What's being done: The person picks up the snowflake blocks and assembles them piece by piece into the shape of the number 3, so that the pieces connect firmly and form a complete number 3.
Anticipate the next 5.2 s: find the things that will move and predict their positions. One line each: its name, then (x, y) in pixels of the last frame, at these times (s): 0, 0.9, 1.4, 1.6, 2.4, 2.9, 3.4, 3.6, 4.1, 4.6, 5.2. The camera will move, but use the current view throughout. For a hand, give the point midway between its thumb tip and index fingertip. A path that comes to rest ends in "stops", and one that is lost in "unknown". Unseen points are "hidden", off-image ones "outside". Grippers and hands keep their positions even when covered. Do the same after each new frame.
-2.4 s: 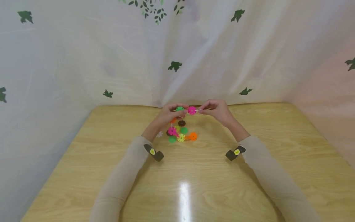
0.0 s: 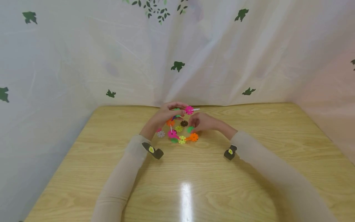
green snowflake block: (191, 129) (204, 113) (204, 112) (203, 113) (201, 112) stops
right hand: (191, 130) (205, 111) (205, 111) (204, 111) (202, 110) stops

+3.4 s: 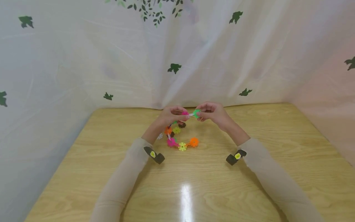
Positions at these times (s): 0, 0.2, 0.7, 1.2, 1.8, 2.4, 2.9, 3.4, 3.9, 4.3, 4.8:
multicolored snowflake block chain: (169, 131) (169, 130) (168, 130) (168, 129) (167, 129) (166, 129) (166, 131) (166, 129) (167, 124) (166, 124) (164, 111)
white snowflake block: (191, 115) (191, 116) (191, 115) (191, 115) (190, 115) (190, 116) (190, 118) (190, 118) (191, 117) (189, 121) (184, 125)
green snowflake block: (197, 113) (197, 115) (197, 113) (197, 114) (196, 114) (194, 114) (195, 116) (195, 117) (197, 117) (194, 124) (188, 130)
left hand: (189, 115) (189, 115) (189, 114) (189, 114) (189, 114) (188, 114) (188, 114) (181, 110) (183, 122) (184, 121) (180, 121)
right hand: (197, 112) (197, 112) (197, 112) (197, 112) (197, 112) (195, 113) (195, 114) (195, 115) (197, 115) (194, 121) (189, 128)

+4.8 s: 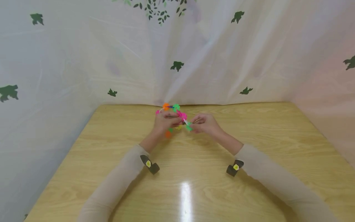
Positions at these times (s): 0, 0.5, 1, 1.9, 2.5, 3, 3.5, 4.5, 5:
multicolored snowflake block chain: (167, 108) (168, 102) (174, 99) (176, 99) (179, 96) stops
white snowflake block: (186, 121) (181, 122) (178, 123) (180, 122) (185, 120) stops
green snowflake block: (189, 126) (183, 128) (178, 128) (179, 128) (184, 126) (184, 127) stops
brown snowflake block: (184, 122) (184, 122) (184, 122) (188, 122) (194, 114) (193, 111) stops
right hand: (190, 124) (190, 125) (187, 121) (189, 123) (195, 113) (194, 110) stops

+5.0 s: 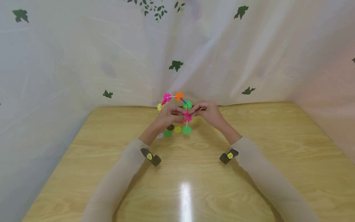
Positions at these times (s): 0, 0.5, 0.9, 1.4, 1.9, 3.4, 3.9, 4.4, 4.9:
multicolored snowflake block chain: (179, 97) (170, 93) (166, 91) (169, 93) (176, 99) (182, 100) (182, 100) (179, 99) (163, 91)
white snowflake block: (187, 123) (178, 119) (174, 117) (177, 120) (184, 124) (185, 126) (186, 127) (185, 125) (173, 115)
green snowflake block: (187, 130) (178, 126) (174, 124) (177, 126) (184, 131) (184, 132) (185, 132) (184, 131) (174, 122)
brown snowflake block: (192, 113) (182, 109) (179, 107) (183, 109) (189, 114) (191, 118) (192, 118) (190, 115) (177, 105)
yellow snowflake block: (177, 129) (177, 129) (177, 129) (185, 128) (197, 116) (196, 115) (196, 114) (194, 112) (180, 101)
left hand: (187, 116) (177, 112) (174, 110) (177, 113) (183, 117) (186, 119) (187, 119) (186, 118) (173, 108)
right hand: (191, 113) (192, 112) (181, 127) (187, 128) (198, 114) (197, 113) (198, 112) (196, 111) (190, 120)

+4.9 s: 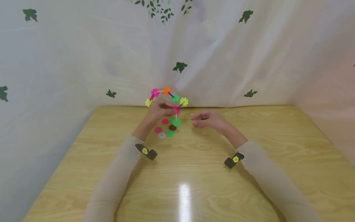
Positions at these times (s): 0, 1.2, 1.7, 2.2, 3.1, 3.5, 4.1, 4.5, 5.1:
multicolored snowflake block chain: (167, 92) (166, 90) (178, 96) (182, 99) (181, 99) (182, 99) (181, 98) (181, 104) (173, 123)
white snowflake block: (176, 116) (174, 116) (182, 122) (184, 125) (187, 124) (187, 124) (189, 125) (193, 126) (197, 139)
green snowflake block: (176, 122) (174, 122) (180, 128) (183, 131) (185, 130) (187, 130) (188, 131) (194, 133) (201, 144)
brown snowflake block: (180, 105) (179, 106) (188, 113) (191, 115) (192, 114) (193, 113) (194, 114) (196, 114) (194, 127)
yellow snowflake block: (184, 102) (183, 101) (193, 110) (196, 113) (196, 111) (197, 110) (198, 109) (198, 110) (194, 121)
brown snowflake block: (172, 128) (181, 130) (198, 130) (206, 121) (204, 111) (204, 110) (205, 110) (206, 109) (201, 117)
left hand: (176, 109) (173, 108) (183, 115) (185, 118) (187, 117) (188, 117) (189, 117) (191, 119) (183, 113)
right hand: (193, 121) (184, 132) (198, 131) (205, 119) (204, 111) (204, 111) (204, 111) (205, 110) (201, 117)

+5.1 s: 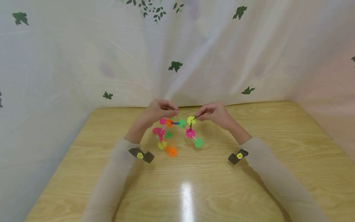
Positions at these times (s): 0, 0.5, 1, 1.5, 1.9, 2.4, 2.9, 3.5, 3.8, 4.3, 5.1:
multicolored snowflake block chain: (170, 123) (166, 131) (151, 130) (143, 130) (144, 130) (157, 130) (161, 130) (162, 130) stops
white snowflake block: (195, 138) (192, 143) (179, 137) (171, 138) (171, 140) (182, 140) (187, 140) stops
green snowflake block: (199, 143) (197, 147) (185, 140) (176, 141) (176, 143) (187, 144) (191, 144) (192, 143) (192, 144) (191, 144) (190, 141)
brown snowflake block: (191, 126) (187, 131) (172, 126) (164, 128) (165, 128) (177, 128) (181, 129) stops
yellow snowflake block: (191, 120) (188, 124) (172, 120) (165, 122) (165, 123) (178, 123) (182, 123) (182, 123) (183, 123) (183, 123) (183, 120)
brown snowflake block: (197, 117) (193, 120) (175, 115) (168, 117) (169, 118) (182, 118) (186, 118) stops
green snowflake block: (168, 134) (168, 134) (168, 134) (173, 133) (177, 132) (192, 120) (193, 113) stops
left hand: (179, 113) (187, 123) (171, 118) (164, 119) (166, 121) (179, 121) (182, 120) stops
right hand: (198, 117) (192, 120) (186, 122) (170, 133) (178, 133) (193, 119) (195, 112) (194, 113) stops

